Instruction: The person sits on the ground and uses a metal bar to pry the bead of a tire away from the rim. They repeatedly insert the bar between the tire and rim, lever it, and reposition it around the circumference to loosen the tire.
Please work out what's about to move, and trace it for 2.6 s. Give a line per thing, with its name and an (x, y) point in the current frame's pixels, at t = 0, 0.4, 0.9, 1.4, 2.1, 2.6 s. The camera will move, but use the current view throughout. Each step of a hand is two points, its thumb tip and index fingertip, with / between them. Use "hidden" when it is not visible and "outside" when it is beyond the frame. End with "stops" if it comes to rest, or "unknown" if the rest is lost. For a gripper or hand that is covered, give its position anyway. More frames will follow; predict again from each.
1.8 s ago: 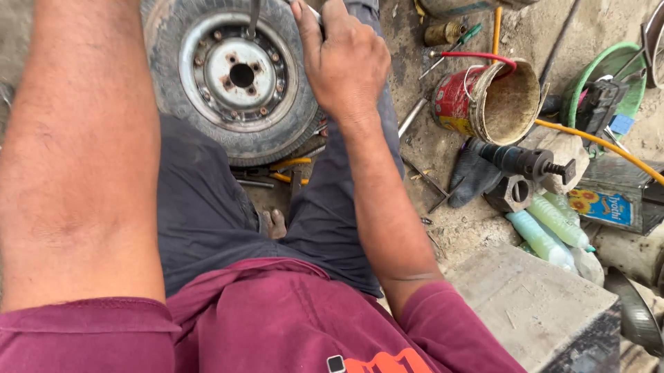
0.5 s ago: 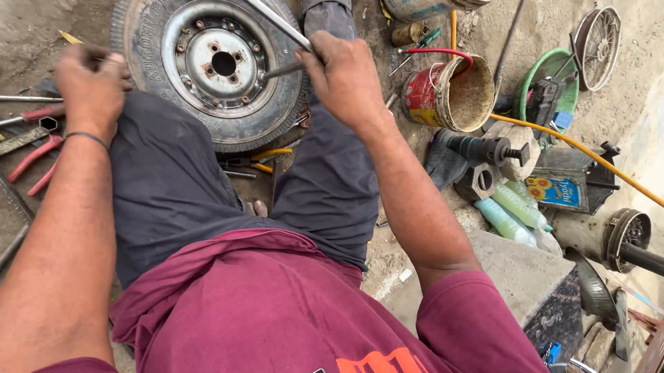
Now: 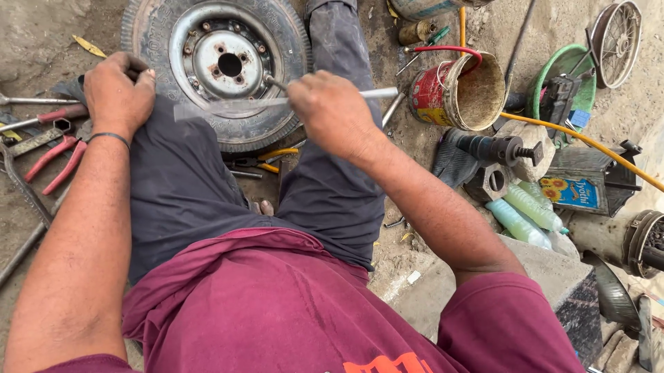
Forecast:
long metal T-handle socket wrench: (290, 102) (286, 105) (290, 44) (288, 63) (301, 45) (274, 74)
left hand: (148, 75)/(144, 71) (185, 95)/(179, 89) (203, 72)/(217, 83) (367, 14)/(362, 10) (270, 12)/outside (372, 97)/(380, 78)
right hand: (293, 106)/(301, 104) (285, 113)/(288, 99) (313, 3)/outside (324, 141)/(321, 121) (316, 70)/(342, 65) (257, 85)/(233, 25)

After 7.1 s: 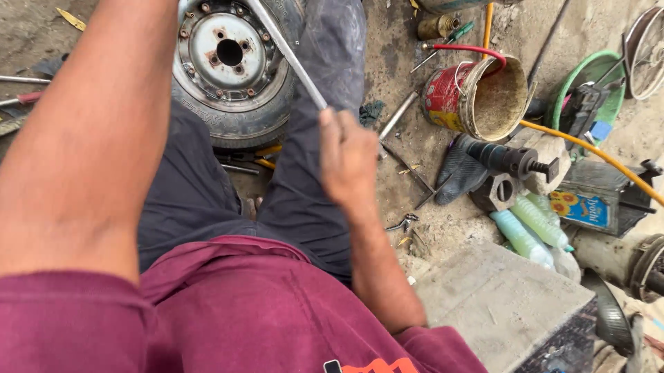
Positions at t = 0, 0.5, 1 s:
long metal T-handle socket wrench: (276, 37) (286, 36) (302, 25)
right hand: (332, 90)/(335, 119) (285, 116)/(291, 144) (308, 100)/(298, 106)

